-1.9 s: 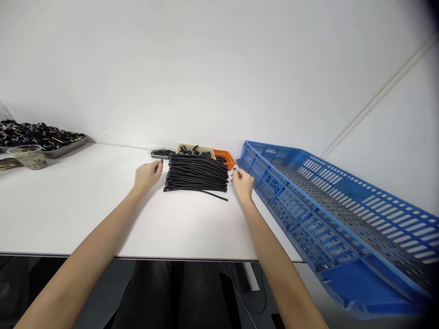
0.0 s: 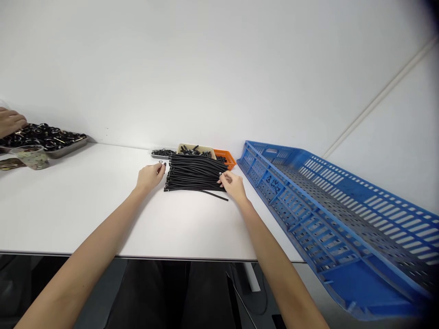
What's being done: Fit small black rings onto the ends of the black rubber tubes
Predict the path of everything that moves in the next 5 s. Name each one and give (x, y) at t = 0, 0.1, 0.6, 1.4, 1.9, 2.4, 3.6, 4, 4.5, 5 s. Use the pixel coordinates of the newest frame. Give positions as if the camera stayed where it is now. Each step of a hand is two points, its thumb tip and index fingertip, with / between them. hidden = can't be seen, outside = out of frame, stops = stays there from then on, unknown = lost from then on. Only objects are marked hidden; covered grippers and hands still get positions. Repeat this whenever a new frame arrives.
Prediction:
left hand: (163, 167)/(161, 176) (163, 167)/(161, 176) (164, 167)/(162, 177) (164, 168)/(162, 177) (164, 168)/(165, 170) (166, 168)/(167, 170) (166, 167)/(166, 171) (167, 167)/(166, 172) (166, 166)/(166, 172) (165, 166)/(165, 176)
right hand: (219, 174)/(220, 180) (218, 175)/(219, 180) (219, 176)/(216, 180) (220, 176)/(216, 180) (226, 173)/(224, 180) (236, 172)/(232, 178) (233, 175)/(231, 180) (233, 174)/(232, 179) (231, 172)/(231, 178) (215, 180)/(217, 183)

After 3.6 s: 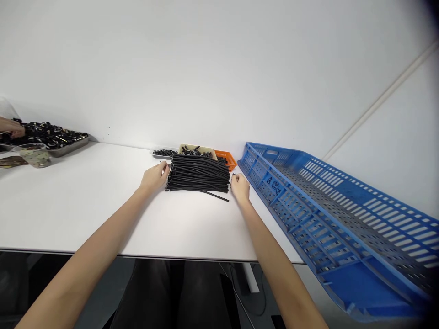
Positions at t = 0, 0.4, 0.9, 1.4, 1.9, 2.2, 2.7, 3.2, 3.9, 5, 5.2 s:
left hand: (168, 167)/(168, 171) (169, 167)/(168, 172) (168, 166)/(167, 172) (167, 166)/(167, 175) (168, 166)/(167, 178) (167, 166)/(167, 177) (168, 167)/(167, 180) (168, 166)/(167, 179) (167, 165)/(166, 179) (166, 192)/(163, 191) (164, 192)/(163, 193)
right hand: (234, 176)/(232, 181) (235, 174)/(233, 180) (232, 172)/(233, 179) (217, 180)/(218, 184) (212, 187)/(212, 187) (213, 186)/(212, 187) (213, 186)/(212, 187) (213, 186)/(212, 187) (213, 184)/(213, 187) (217, 195)/(214, 196) (217, 195)/(213, 196)

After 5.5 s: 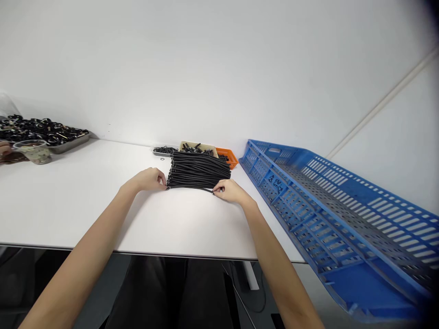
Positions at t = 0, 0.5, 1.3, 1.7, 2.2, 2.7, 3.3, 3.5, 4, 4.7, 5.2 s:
black rubber tube: (198, 188) (197, 188) (196, 191) (197, 192) (196, 198) (197, 187) stops
left hand: (165, 188)/(163, 188) (163, 188)/(164, 190) (165, 182)/(166, 184) (164, 184)/(165, 186) (164, 184)/(165, 186) (177, 179)/(174, 176) (175, 163)/(178, 162) (171, 160)/(173, 157) (175, 154)/(173, 153) (172, 154)/(173, 149) (172, 160)/(174, 158)
right hand: (217, 192)/(212, 193) (213, 191)/(209, 192) (212, 194)/(208, 195) (214, 196)/(210, 196) (216, 194)/(212, 194) (221, 176)/(221, 175) (219, 174)/(219, 173) (224, 170)/(224, 169) (231, 162)/(232, 161) (230, 164)/(227, 161) (223, 174)/(222, 175)

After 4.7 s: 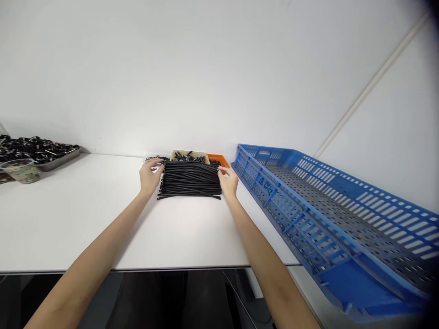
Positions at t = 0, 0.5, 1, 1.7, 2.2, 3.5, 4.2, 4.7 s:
left hand: (163, 165)/(163, 159) (163, 170)/(165, 168) (164, 174)/(167, 173) (165, 175)/(168, 174) (165, 175)/(168, 174) (154, 169)/(156, 165) (155, 170)/(157, 165) (171, 180)/(173, 180)
right hand: (221, 170)/(218, 167) (214, 181)/(213, 182) (211, 194)/(208, 195) (212, 191)/(206, 193) (212, 189)/(209, 189) (210, 193)/(206, 191) (208, 183)/(205, 184) (205, 183)/(201, 184)

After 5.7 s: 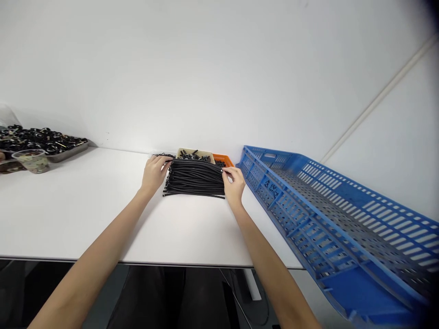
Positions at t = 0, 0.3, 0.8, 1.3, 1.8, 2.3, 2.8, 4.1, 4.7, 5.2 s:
left hand: (171, 162)/(174, 160) (175, 162)/(178, 162) (176, 164)/(179, 165) (185, 178)/(184, 172) (184, 176)/(186, 176) (183, 169)/(186, 169) (184, 170)/(186, 170) (185, 165)/(186, 166) (185, 169)/(185, 169) (168, 163)/(170, 161)
right hand: (226, 171)/(221, 169) (225, 170)/(221, 169) (222, 172)/(219, 171) (221, 174)/(218, 173) (216, 176)/(214, 176) (216, 175)/(212, 173) (215, 175)/(212, 172) (214, 172)/(212, 174) (215, 175)/(212, 176) (233, 173)/(232, 169)

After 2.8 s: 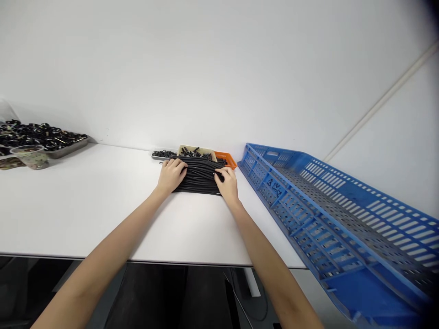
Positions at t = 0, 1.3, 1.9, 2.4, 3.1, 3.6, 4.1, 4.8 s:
left hand: (185, 168)/(187, 168) (187, 163)/(187, 163) (186, 167)/(186, 167) (170, 160)/(171, 158) (161, 160)/(165, 160) (170, 158)/(183, 163) (169, 155)/(183, 163) (171, 154)/(183, 162)
right hand: (217, 173)/(214, 170) (216, 170)/(214, 172) (217, 173)/(214, 174) (236, 171)/(235, 167) (235, 171)/(232, 170) (229, 166)/(224, 166) (229, 164)/(220, 165) (228, 166)/(218, 168)

